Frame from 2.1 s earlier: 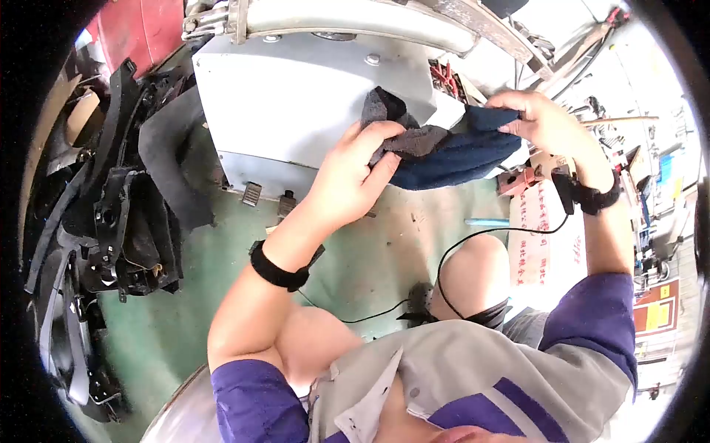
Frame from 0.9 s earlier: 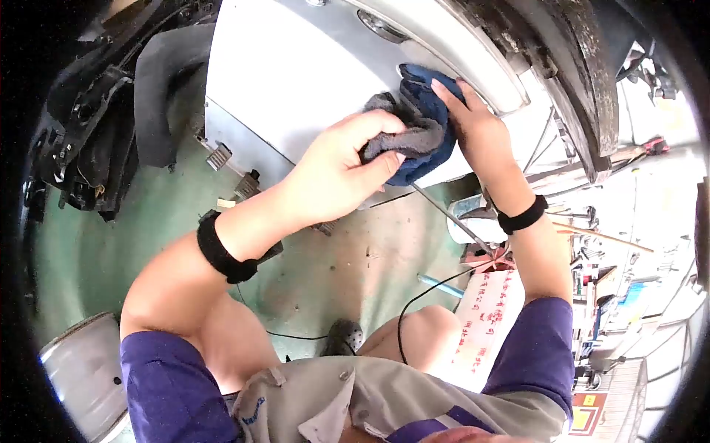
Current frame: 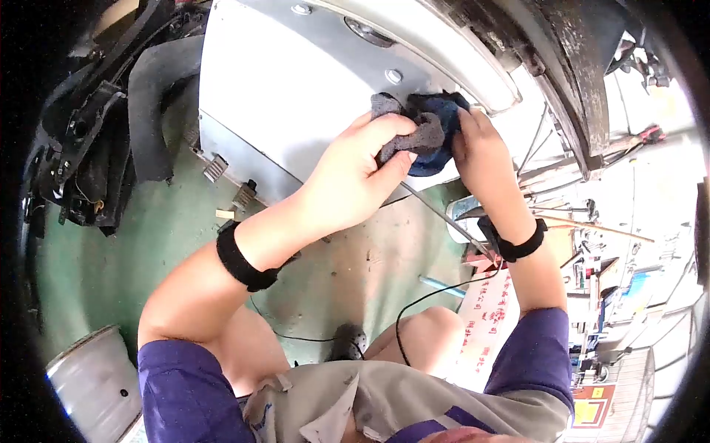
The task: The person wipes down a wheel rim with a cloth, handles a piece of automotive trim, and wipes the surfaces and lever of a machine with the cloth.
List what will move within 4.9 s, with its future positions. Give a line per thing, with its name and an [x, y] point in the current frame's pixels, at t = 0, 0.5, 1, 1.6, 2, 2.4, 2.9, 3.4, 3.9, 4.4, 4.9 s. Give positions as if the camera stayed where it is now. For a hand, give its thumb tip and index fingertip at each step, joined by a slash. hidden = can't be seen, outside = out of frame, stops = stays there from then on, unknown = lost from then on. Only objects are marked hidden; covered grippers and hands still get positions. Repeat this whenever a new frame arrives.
blue and gray cloth: [424, 131] [425, 141] [416, 130] [361, 171] [297, 180] [303, 219] [323, 227] [310, 147] [330, 183] [365, 207] [340, 215]
left hand: [405, 160]/[411, 136] [398, 170]/[407, 150] [393, 169]/[400, 149] [351, 126]/[358, 113] [259, 143]/[262, 137] [281, 235]/[302, 191] [319, 211]/[316, 211] [293, 119]/[293, 108] [322, 175]/[309, 159] [376, 195]/[367, 186] [360, 180]/[357, 184]
right hand: [459, 135]/[452, 112] [474, 144]/[465, 113] [457, 139]/[443, 107] [385, 270]/[397, 221] [343, 202]/[336, 170] [331, 202]/[333, 184] [357, 210]/[342, 209] [358, 201]/[350, 155] [353, 225]/[346, 199] [380, 204]/[374, 188] [357, 198]/[326, 201]

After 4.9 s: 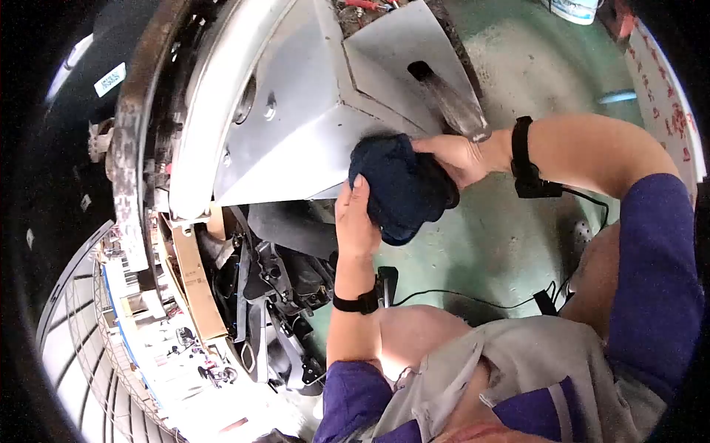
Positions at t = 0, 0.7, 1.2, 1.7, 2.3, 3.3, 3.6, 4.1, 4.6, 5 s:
blue and gray cloth: [399, 186] [419, 177] [361, 132] [404, 158] [406, 152] [440, 190] [373, 94] [376, 89] [360, 85] [357, 90]
left hand: [355, 175]/[372, 163] [416, 187]/[406, 168] [366, 191]/[350, 165] [392, 187]/[389, 163] [379, 190]/[378, 167] [422, 173]/[420, 155] [399, 167]/[380, 141] [388, 165]/[385, 141] [374, 158]/[372, 132] [361, 162]/[360, 139]
right hand: [405, 151]/[398, 173] [443, 121]/[445, 118] [379, 143]/[366, 79] [412, 157]/[413, 130] [405, 156]/[409, 118] [426, 136]/[417, 111] [387, 99]/[365, 57] [392, 108]/[372, 68] [377, 95]/[348, 54] [371, 100]/[343, 67]

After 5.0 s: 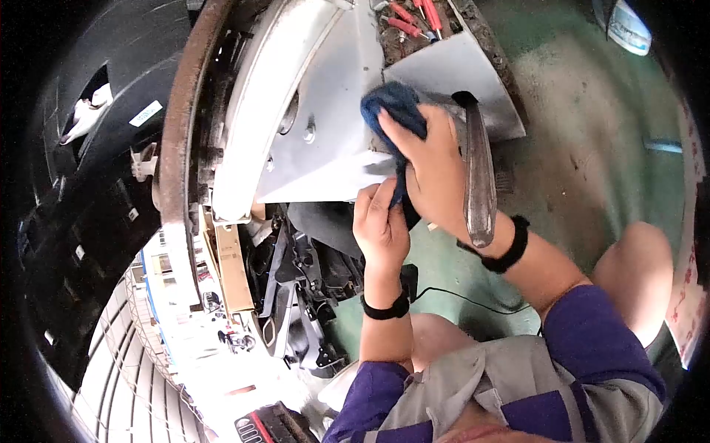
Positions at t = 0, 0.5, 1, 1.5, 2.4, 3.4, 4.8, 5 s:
blue and gray cloth: [393, 131] [388, 148] [389, 152] [399, 165] [396, 181] [394, 185] [343, 162] [347, 176]
left hand: [391, 198]/[392, 179] [386, 210]/[383, 195] [394, 214]/[389, 196] [395, 209]/[392, 192] [395, 215]/[393, 198] [404, 218]/[403, 206] [365, 184]/[377, 171] [338, 185]/[327, 168]
right hand: [405, 144]/[378, 111] [402, 159]/[375, 125] [401, 147]/[392, 102] [415, 169]/[395, 129] [413, 189]/[375, 143] [394, 209]/[387, 198] [388, 189]/[396, 180] [373, 201]/[379, 188]

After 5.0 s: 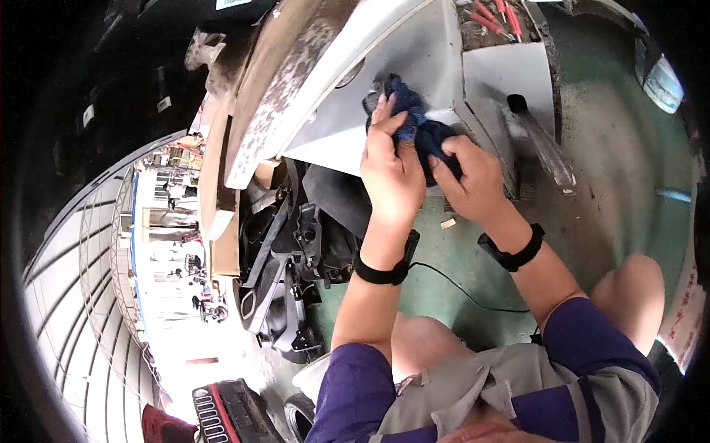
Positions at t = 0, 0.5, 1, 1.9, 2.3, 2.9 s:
blue and gray cloth: [416, 131] [394, 144] [385, 144] [471, 218] [536, 174] [552, 147]
left hand: [404, 138]/[402, 117] [374, 154]/[370, 139] [362, 118]/[364, 103] [457, 182]/[448, 179] [527, 190]/[511, 165] [557, 182]/[539, 139]
right hand: [434, 163]/[443, 151] [410, 177]/[420, 161] [413, 167]/[408, 153] [499, 190]/[491, 192] [560, 130]/[555, 126] [563, 119]/[568, 103]

